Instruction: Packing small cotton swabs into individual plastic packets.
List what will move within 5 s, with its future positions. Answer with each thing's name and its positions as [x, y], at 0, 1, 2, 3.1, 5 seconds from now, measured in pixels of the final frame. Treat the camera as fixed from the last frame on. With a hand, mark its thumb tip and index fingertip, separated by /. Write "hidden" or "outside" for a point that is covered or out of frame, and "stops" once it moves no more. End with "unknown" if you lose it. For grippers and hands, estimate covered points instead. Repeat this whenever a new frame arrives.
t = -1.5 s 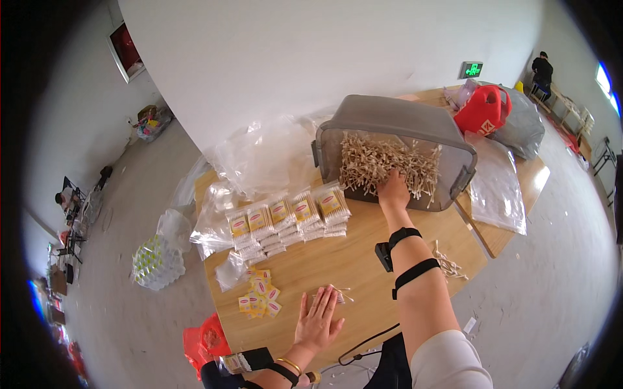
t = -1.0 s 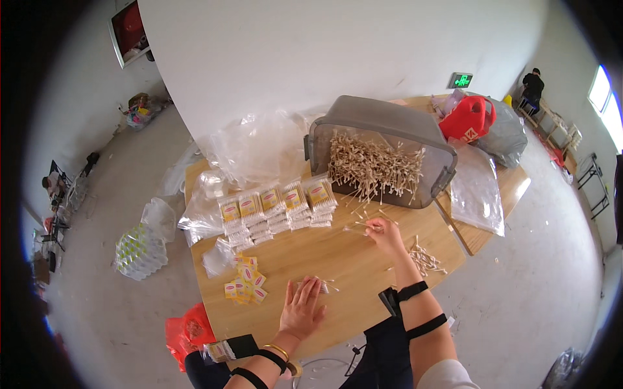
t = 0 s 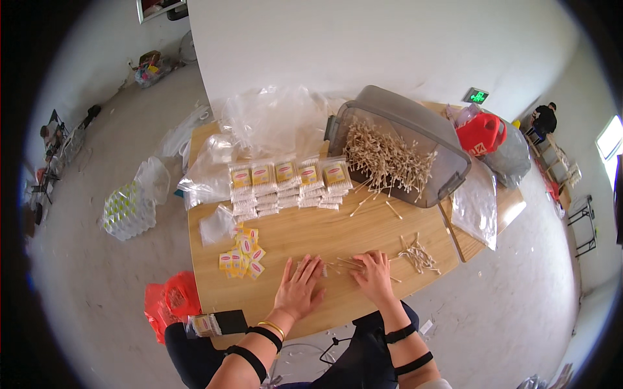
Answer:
bunch of cotton swabs: [321, 269] [316, 266] [317, 271] [317, 273] [305, 270]
left hand: [323, 291]/[320, 262] [324, 293]/[319, 263] [325, 290]/[317, 260] [322, 290]/[311, 260] [309, 282]/[290, 248]
right hand: [352, 271]/[356, 259] [322, 253]/[321, 251] [360, 211]/[361, 207] [329, 246]/[329, 244] [324, 256]/[322, 245]

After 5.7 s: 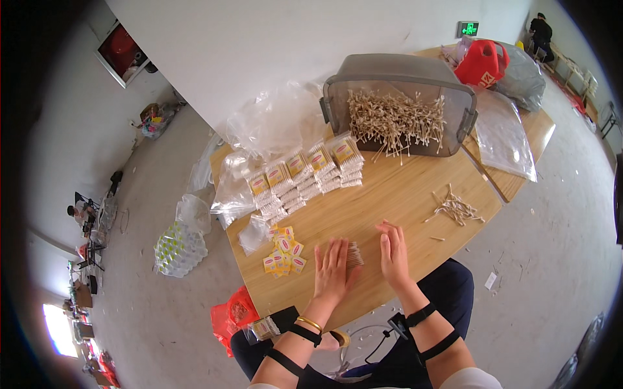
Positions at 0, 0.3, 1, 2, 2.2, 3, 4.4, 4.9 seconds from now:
bunch of cotton swabs: [350, 254] [349, 249] [345, 251] [346, 255] [346, 255] [352, 266] [349, 272] [292, 315]
left hand: [361, 269]/[344, 240] [365, 269]/[347, 238] [364, 276]/[346, 246] [363, 278]/[346, 251] [363, 279]/[347, 253] [362, 286]/[349, 261] [245, 312]/[235, 302] [262, 307]/[277, 318]
right hand: [384, 234]/[379, 228] [381, 240]/[377, 233] [376, 240]/[375, 234] [375, 240]/[375, 234] [370, 247]/[368, 239] [369, 250]/[363, 237] [345, 290]/[351, 255] [301, 325]/[292, 297]

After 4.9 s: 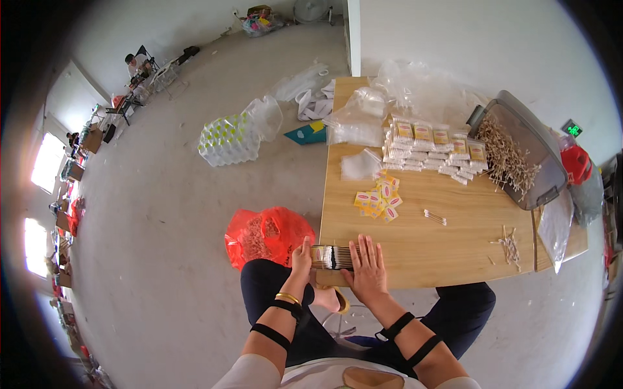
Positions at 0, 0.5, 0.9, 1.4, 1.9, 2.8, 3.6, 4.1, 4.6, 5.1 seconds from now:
bunch of cotton swabs: [342, 258] [327, 257] hidden hidden hidden hidden hidden hidden hidden hidden
bunch of cotton swabs: [435, 217] [435, 217] [435, 217] [436, 221] [435, 224] [437, 230] [430, 234] stops
left hand: [305, 235]/[311, 253] [295, 234]/[301, 253] [283, 231]/[288, 237] [428, 246]/[430, 218] [425, 249]/[427, 222] [426, 261]/[431, 234] [421, 248]/[427, 217] stops
right hand: [342, 271]/[354, 241] [329, 275]/[351, 241] [335, 264]/[352, 235] [490, 208]/[498, 194] [489, 181]/[488, 175] [499, 234]/[500, 231] [505, 228]/[506, 226] [502, 233]/[504, 232] [502, 240]/[503, 238] [510, 223]/[509, 221]

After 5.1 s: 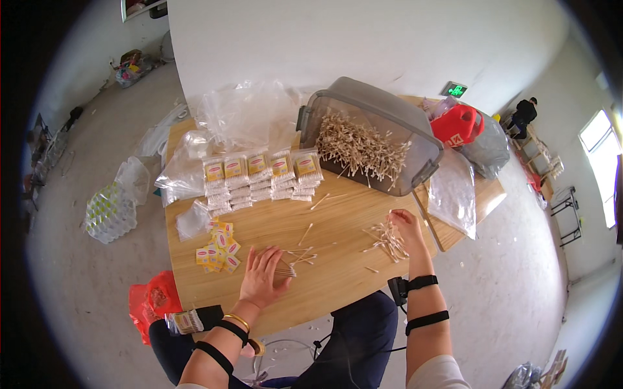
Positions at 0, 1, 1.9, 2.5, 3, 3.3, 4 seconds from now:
right hand: [388, 216]/[388, 214] [391, 224]/[391, 221] [301, 235]/[300, 231] [319, 260]/[318, 246] [316, 264]/[315, 261] [324, 261]/[325, 260] [303, 268]/[303, 264]

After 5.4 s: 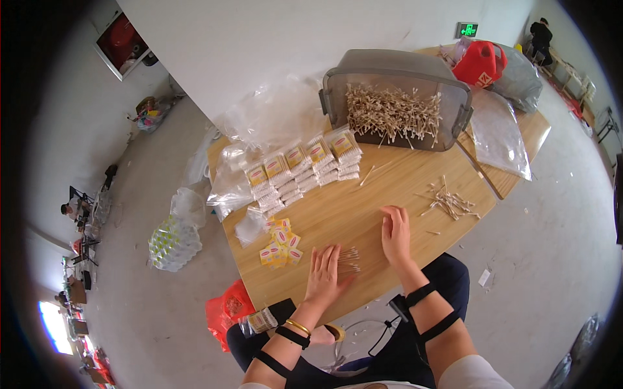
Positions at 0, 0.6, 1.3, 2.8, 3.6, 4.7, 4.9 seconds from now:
left hand: [352, 277]/[337, 246] [354, 279]/[338, 247] [356, 276]/[340, 246] [358, 278]/[344, 249] [360, 274]/[339, 242] [334, 278]/[328, 276] [337, 283]/[330, 282]
right hand: [384, 218]/[381, 207] [370, 202]/[370, 200] [423, 187]/[420, 184] [399, 150]/[409, 149] [362, 232]/[356, 225] [355, 242]/[356, 241] [354, 242]/[355, 242]

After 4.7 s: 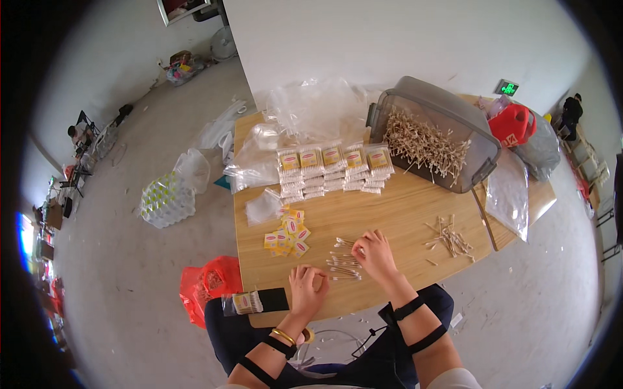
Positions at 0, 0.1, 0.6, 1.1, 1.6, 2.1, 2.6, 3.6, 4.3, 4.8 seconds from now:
left hand: [327, 280]/[322, 276] [328, 286]/[322, 282] [352, 281]/[340, 241] [356, 284]/[343, 250] [346, 287]/[336, 255] [353, 284]/[338, 247] [353, 294]/[341, 258] [354, 295]/[343, 260] [352, 270]/[336, 239] [351, 265]/[339, 233]
right hand: [356, 252]/[357, 251] [355, 251]/[356, 251] [359, 251]/[359, 250] [393, 247]/[394, 240] [345, 254]/[341, 241] [375, 252]/[376, 241] stops

